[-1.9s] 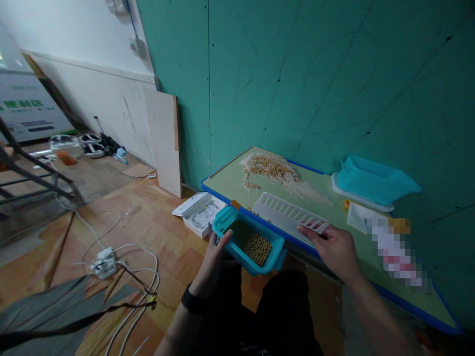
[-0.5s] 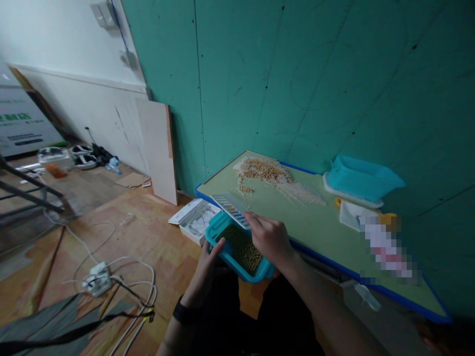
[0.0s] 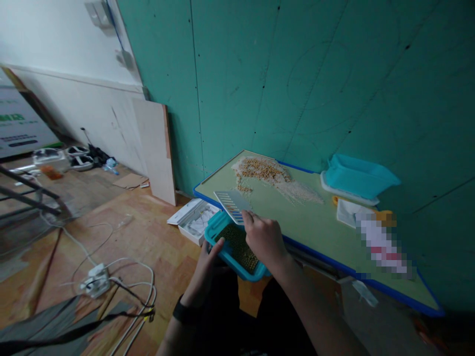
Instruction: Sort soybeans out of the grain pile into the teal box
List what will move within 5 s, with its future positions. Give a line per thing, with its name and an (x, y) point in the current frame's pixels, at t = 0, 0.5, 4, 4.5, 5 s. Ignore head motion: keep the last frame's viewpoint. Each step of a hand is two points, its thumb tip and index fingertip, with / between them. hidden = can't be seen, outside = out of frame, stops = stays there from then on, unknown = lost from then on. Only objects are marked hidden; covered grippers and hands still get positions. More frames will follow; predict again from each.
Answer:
white slotted plastic scraper: (234, 207) (257, 203) (273, 190) stops
right hand: (254, 221)/(243, 215) (279, 220)/(268, 211) (279, 199)/(283, 207) (280, 199)/(281, 203) (280, 200)/(281, 203)

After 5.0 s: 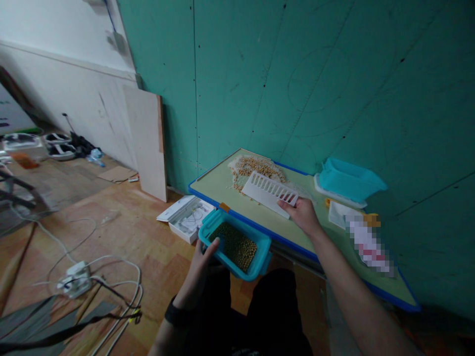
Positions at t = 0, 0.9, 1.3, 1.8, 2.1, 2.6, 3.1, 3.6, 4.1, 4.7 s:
teal box with soybeans: (235, 244) (234, 245) (235, 245) (235, 242) (235, 241) (236, 241) (234, 241) (227, 236) stops
white slotted plastic scraper: (269, 193) (262, 193) (261, 196) (259, 213) (252, 224) (250, 200) (263, 209) (263, 185) stops
left hand: (220, 233)/(213, 229) (220, 233)/(213, 228) (220, 233)/(213, 228) (218, 227)/(213, 227) (217, 227)/(213, 225) (219, 233)/(212, 228) (218, 233)/(212, 230) (211, 227)/(207, 225) stops
right hand: (276, 201)/(277, 203) (269, 200)/(270, 203) (268, 203)/(270, 206) (267, 221)/(262, 218) (266, 231)/(256, 227) (262, 211)/(255, 208) (282, 224)/(267, 213) (267, 192)/(271, 196) (266, 189)/(269, 190) (265, 191)/(268, 192)

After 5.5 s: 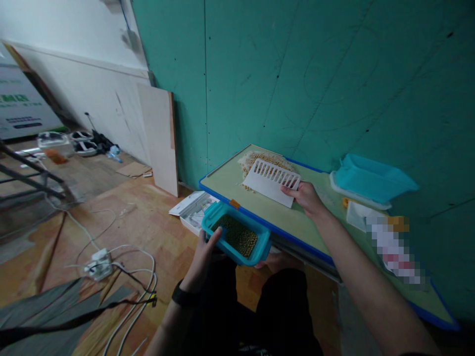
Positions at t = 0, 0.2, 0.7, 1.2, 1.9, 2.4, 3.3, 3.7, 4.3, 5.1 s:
teal box with soybeans: (236, 233) (236, 233) (236, 233) (237, 234) (235, 234) (224, 230) (222, 228) (232, 236) stops
white slotted plastic scraper: (271, 182) (269, 182) (269, 185) (276, 192) (266, 205) (266, 191) (258, 197) (272, 176) (263, 177) (259, 180)
left hand: (220, 225)/(216, 223) (220, 226)/(216, 224) (220, 225)/(216, 224) (222, 225)/(215, 223) (219, 224)/(214, 222) (208, 221)/(205, 220) (203, 218)/(204, 218) (213, 224)/(212, 223) stops
right hand: (275, 188)/(279, 188) (274, 189)/(278, 188) (274, 192)/(277, 191) (283, 200)/(284, 202) (273, 212)/(272, 212) (271, 197)/(272, 200) (264, 202)/(266, 203) (273, 182)/(278, 181) (265, 183)/(269, 182) (264, 187)/(268, 187)

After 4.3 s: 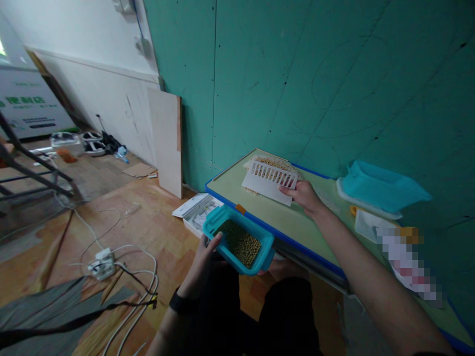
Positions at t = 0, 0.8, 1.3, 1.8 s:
white slotted plastic scraper: (269, 182) (266, 185) (267, 188) (268, 191)
right hand: (272, 188)/(276, 187) (271, 193)/(275, 192) (272, 196)/(273, 191) (276, 198)/(276, 195)

